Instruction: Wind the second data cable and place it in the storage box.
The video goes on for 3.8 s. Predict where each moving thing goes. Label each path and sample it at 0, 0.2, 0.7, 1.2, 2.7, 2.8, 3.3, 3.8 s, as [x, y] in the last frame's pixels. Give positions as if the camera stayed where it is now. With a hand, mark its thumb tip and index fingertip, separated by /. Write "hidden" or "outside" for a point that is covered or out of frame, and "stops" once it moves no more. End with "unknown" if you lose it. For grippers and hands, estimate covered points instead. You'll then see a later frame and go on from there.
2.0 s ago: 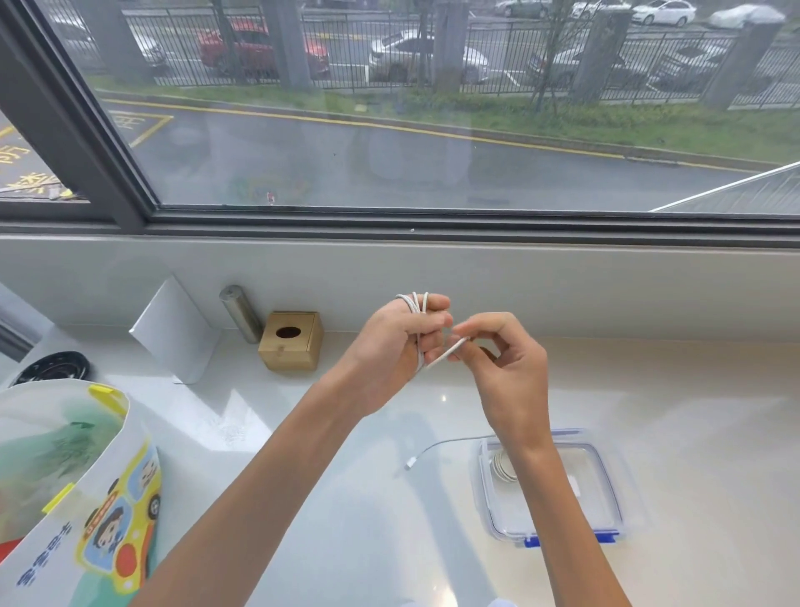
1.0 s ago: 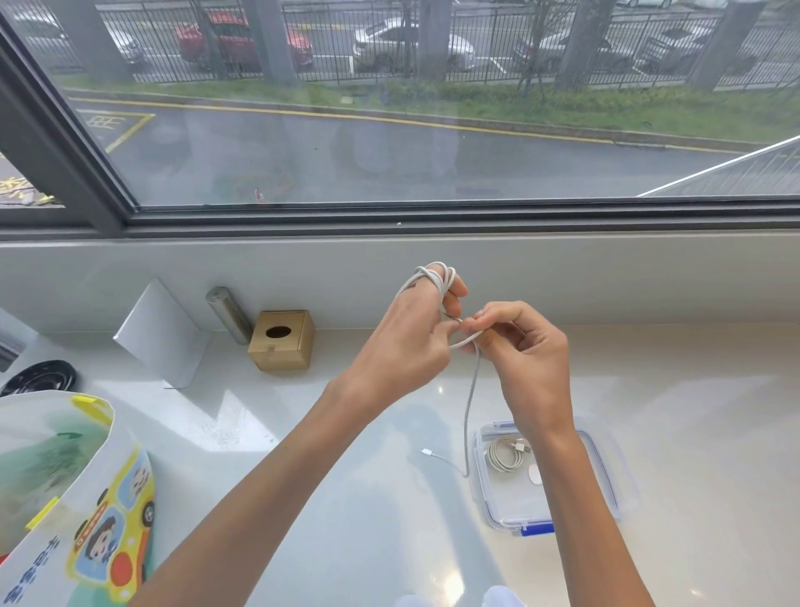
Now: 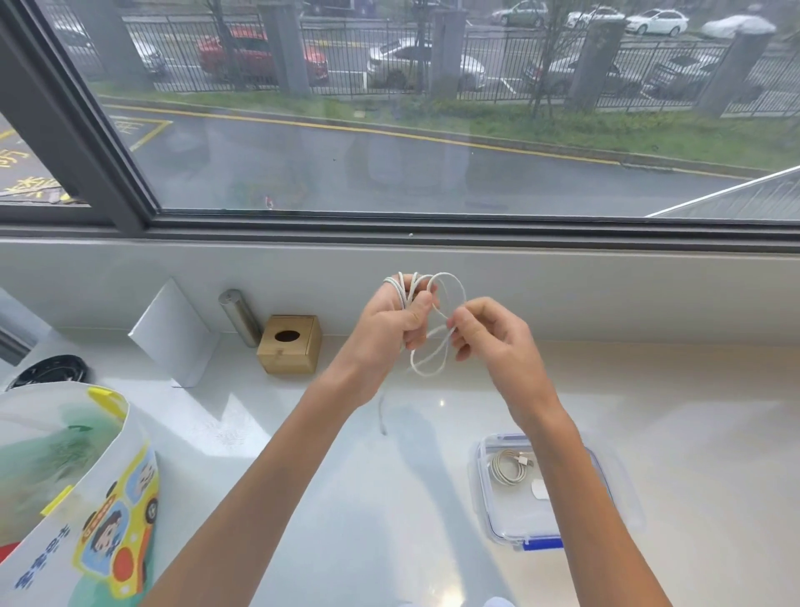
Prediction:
long white data cable: [425, 313] [429, 328] [408, 374] [387, 338] [406, 381] [416, 383] [444, 365] [403, 321]
left hand: [427, 298]/[434, 301] [437, 332]/[434, 329] [396, 377]/[400, 377] [403, 346]/[406, 350] [419, 385]/[411, 395] [441, 394]/[421, 400] [438, 314]/[476, 373] [407, 283]/[415, 307]
right hand: [457, 313]/[452, 329] [482, 287]/[472, 297] [520, 284]/[496, 281] [466, 364]/[464, 375] [409, 369]/[401, 365] [417, 356]/[415, 365] [452, 310]/[449, 316] [400, 395]/[383, 422]

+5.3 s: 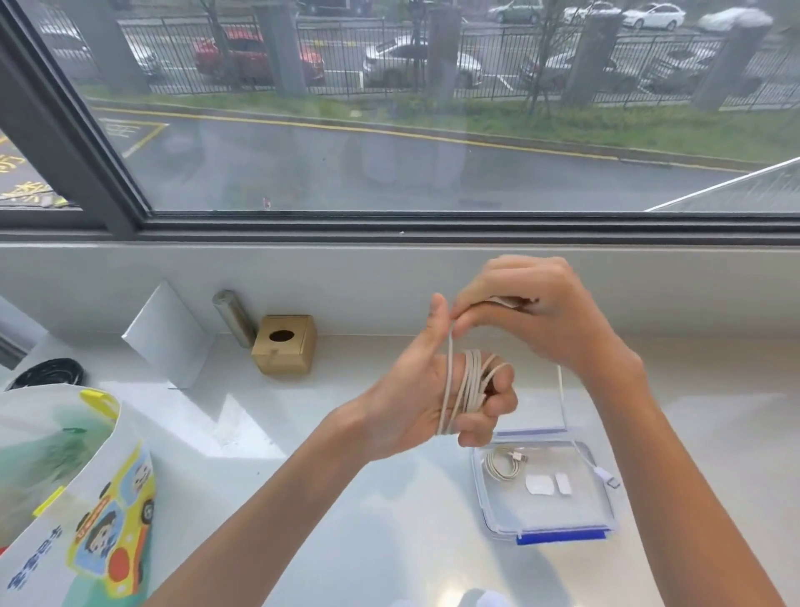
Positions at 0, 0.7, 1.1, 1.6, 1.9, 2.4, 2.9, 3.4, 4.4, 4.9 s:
long white data cable: [466, 384] [415, 334] [448, 385] [384, 339] [426, 373] [451, 391] [431, 389] [465, 397] [449, 384] [450, 398]
left hand: [445, 294]/[500, 393] [379, 266]/[434, 320] [431, 305]/[473, 393] [381, 278]/[408, 326] [429, 307]/[448, 360] [490, 390]/[494, 439] [458, 350]/[450, 391] [502, 400]/[500, 437] [485, 339]/[464, 384] [485, 361]/[464, 398]
right hand: [450, 310]/[453, 314] [411, 396]/[397, 417] [445, 332]/[445, 336] [394, 411]/[373, 408] [437, 389]/[442, 394] [489, 333]/[471, 305] [477, 368]/[428, 393] [481, 403]/[453, 397] [475, 370]/[459, 353] [477, 365]/[453, 356]

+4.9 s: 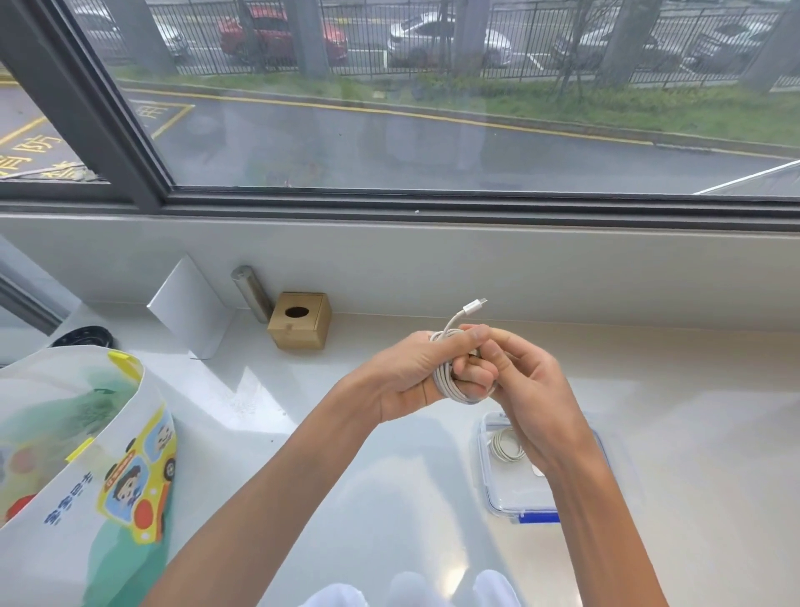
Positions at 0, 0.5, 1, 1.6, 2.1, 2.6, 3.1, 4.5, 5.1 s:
long white data cable: [452, 368] [442, 361] [401, 365] [442, 336] [411, 334] [401, 322] [407, 324] [406, 321] [395, 312]
left hand: [489, 333]/[466, 368] [470, 313]/[445, 358] [414, 322]/[405, 338] [351, 311]/[379, 340] [390, 319]/[414, 336] [383, 299]/[407, 320] [395, 295]/[415, 294] [382, 292]/[410, 293] [376, 289]/[401, 291]
right hand: [481, 337]/[458, 328] [458, 342]/[443, 320] [417, 336]/[406, 367] [465, 329]/[444, 340] [429, 333]/[420, 363] [414, 307]/[413, 325] [420, 297]/[407, 301] [396, 301]/[396, 292] [402, 294]/[390, 288]

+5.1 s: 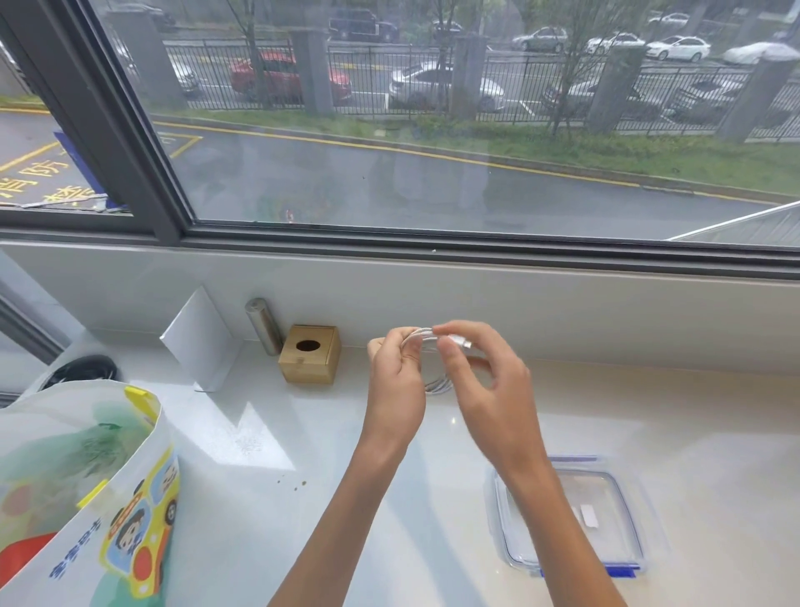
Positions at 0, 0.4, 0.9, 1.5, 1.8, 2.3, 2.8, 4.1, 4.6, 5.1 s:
long white data cable: [434, 358] [431, 355] [443, 357] [461, 392] [460, 398] [465, 393] [460, 396] [504, 434] [604, 434] [639, 423]
left hand: [413, 333]/[436, 335] [410, 339]/[434, 339] [423, 333]/[441, 345] [453, 358]/[462, 368] [445, 361]/[456, 374] [440, 361]/[452, 375] [443, 358]/[453, 383] [496, 425]/[507, 408] [603, 427]/[603, 407] [629, 408]/[625, 388]
right hand: [445, 341]/[433, 335] [435, 366]/[437, 361] [439, 347]/[434, 332] [452, 386]/[440, 392] [480, 382]/[465, 373] [498, 376]/[485, 361] [456, 396]/[453, 371] [538, 431]/[522, 414] [625, 438]/[622, 424] [656, 414]/[644, 406]

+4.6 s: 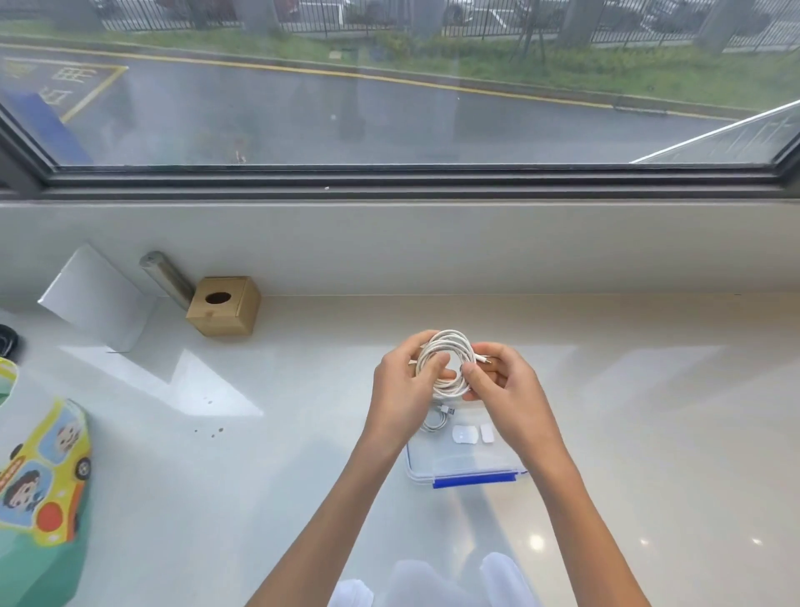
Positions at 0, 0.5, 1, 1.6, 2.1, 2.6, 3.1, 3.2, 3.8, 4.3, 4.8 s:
long white data cable: [446, 363] [484, 349] [487, 344] [497, 316] [468, 325] [455, 333] [436, 336] [434, 332] [422, 329] [401, 329] [406, 331]
left hand: [442, 357]/[446, 337] [474, 336]/[475, 318] [462, 318]/[467, 323] [454, 292]/[453, 293] [462, 331]/[445, 306] [434, 319]/[444, 307] [435, 323]/[433, 292] [438, 319]/[423, 286] [417, 305]/[416, 287] [391, 295]/[400, 292] [387, 303]/[408, 305]
right hand: [466, 365]/[468, 352] [499, 340]/[492, 333] [492, 327]/[495, 324] [512, 304]/[502, 289] [483, 313]/[476, 295] [466, 315]/[452, 325] [449, 310]/[433, 324] [449, 307]/[432, 320] [441, 299]/[418, 319] [409, 302]/[407, 301] [409, 301]/[398, 286]

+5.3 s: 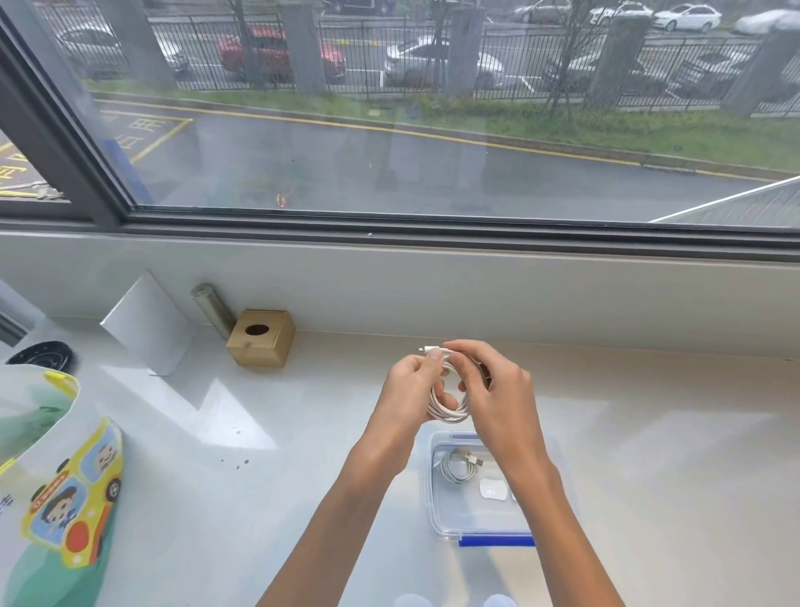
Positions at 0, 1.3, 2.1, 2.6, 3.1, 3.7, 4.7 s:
long white data cable: [451, 386] [473, 359] [489, 354] [463, 355] [455, 341] [467, 353] [452, 371]
left hand: [436, 352]/[450, 372] [451, 324]/[469, 365] [457, 322]/[494, 340] [437, 324]/[458, 313] [419, 310]/[434, 293] [440, 310]/[462, 299] [435, 341]/[462, 341]
right hand: [460, 357]/[444, 351] [479, 351]/[475, 319] [507, 329]/[486, 333] [488, 336]/[477, 323] [534, 321]/[524, 316] [477, 363]/[462, 355] [452, 349]/[446, 350]

